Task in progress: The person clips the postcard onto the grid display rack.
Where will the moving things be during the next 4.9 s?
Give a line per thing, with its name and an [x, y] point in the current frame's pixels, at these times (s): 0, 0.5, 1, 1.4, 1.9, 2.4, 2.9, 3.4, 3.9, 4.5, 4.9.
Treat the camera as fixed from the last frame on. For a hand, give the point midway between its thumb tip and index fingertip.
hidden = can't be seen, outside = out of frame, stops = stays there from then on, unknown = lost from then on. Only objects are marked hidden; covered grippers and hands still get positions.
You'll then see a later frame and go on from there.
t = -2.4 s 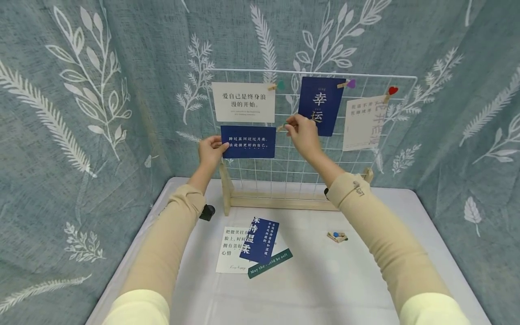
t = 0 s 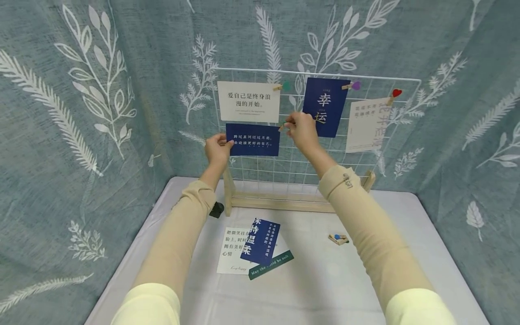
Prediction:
left hand: [222, 139] [222, 138] [224, 137] [225, 136] [221, 136] [222, 133] [219, 130] stops

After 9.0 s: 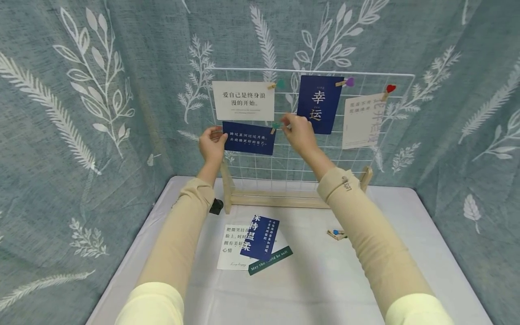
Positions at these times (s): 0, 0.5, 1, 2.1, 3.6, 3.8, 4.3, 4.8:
left hand: [215, 132] [213, 131] [220, 133] [235, 173] [242, 216] [245, 219] [248, 228] [249, 231]
right hand: [271, 125] [274, 128] [276, 133] [291, 169] [320, 209] [321, 212] [324, 217] [326, 220]

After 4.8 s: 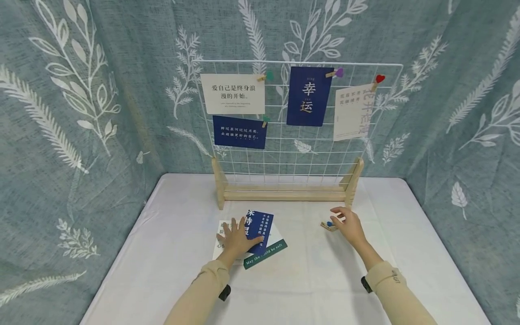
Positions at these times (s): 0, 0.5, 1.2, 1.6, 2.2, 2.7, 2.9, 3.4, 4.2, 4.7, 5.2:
vertical navy postcard with large white characters 保持温柔: [256, 233] [256, 233] [255, 232] [256, 232] [256, 232] [256, 231] [255, 229] [257, 231] [258, 235] [260, 233] [271, 230]
right hand: [319, 212] [321, 215] [323, 222] [323, 223] [327, 224] [331, 222] [332, 222] [330, 224] stops

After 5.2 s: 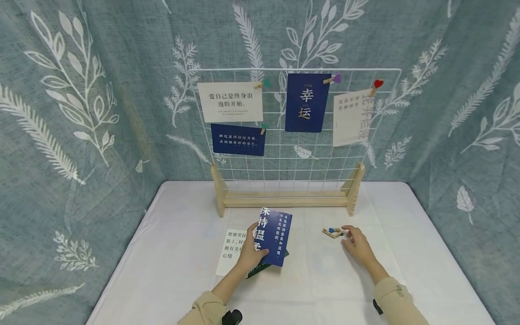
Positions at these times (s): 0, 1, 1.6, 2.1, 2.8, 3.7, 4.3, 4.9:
vertical navy postcard with large white characters 保持温柔: [271, 237] [258, 217] [254, 215] [252, 215] [250, 214] [247, 207] [245, 201] [255, 191]
wooden clip with dark green heart: [339, 235] [340, 236] [341, 233] [343, 229] [347, 226] [339, 227] [340, 226] [332, 217]
left hand: [252, 234] [240, 217] [237, 215] [234, 216] [232, 215] [229, 208] [226, 203] [236, 197]
right hand: [330, 232] [329, 234] [332, 230] [333, 228] [334, 219] [329, 224] [329, 221] [322, 213]

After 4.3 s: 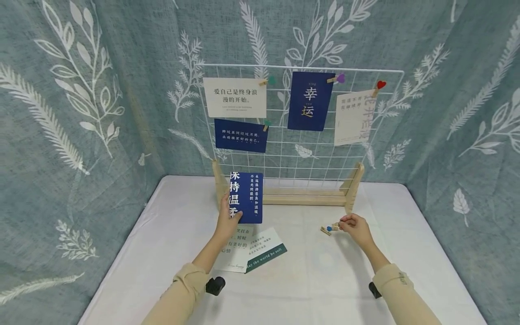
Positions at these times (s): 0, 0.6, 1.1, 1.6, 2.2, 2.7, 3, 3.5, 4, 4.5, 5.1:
vertical navy postcard with large white characters 保持温柔: [245, 198] [256, 188] [268, 182] [279, 174] [285, 166] [293, 161] [296, 157] [301, 155] [301, 153] stops
wooden clip with dark green heart: [339, 224] [332, 216] [331, 199] [330, 184] [324, 162] [329, 141] [327, 137] [325, 136] stops
left hand: [226, 199] [237, 193] [250, 189] [259, 182] [266, 174] [273, 170] [276, 167] [280, 163] [280, 161] [277, 157] [270, 158]
right hand: [328, 219] [321, 212] [319, 199] [320, 183] [315, 162] [320, 143] [320, 138] [318, 134] stops

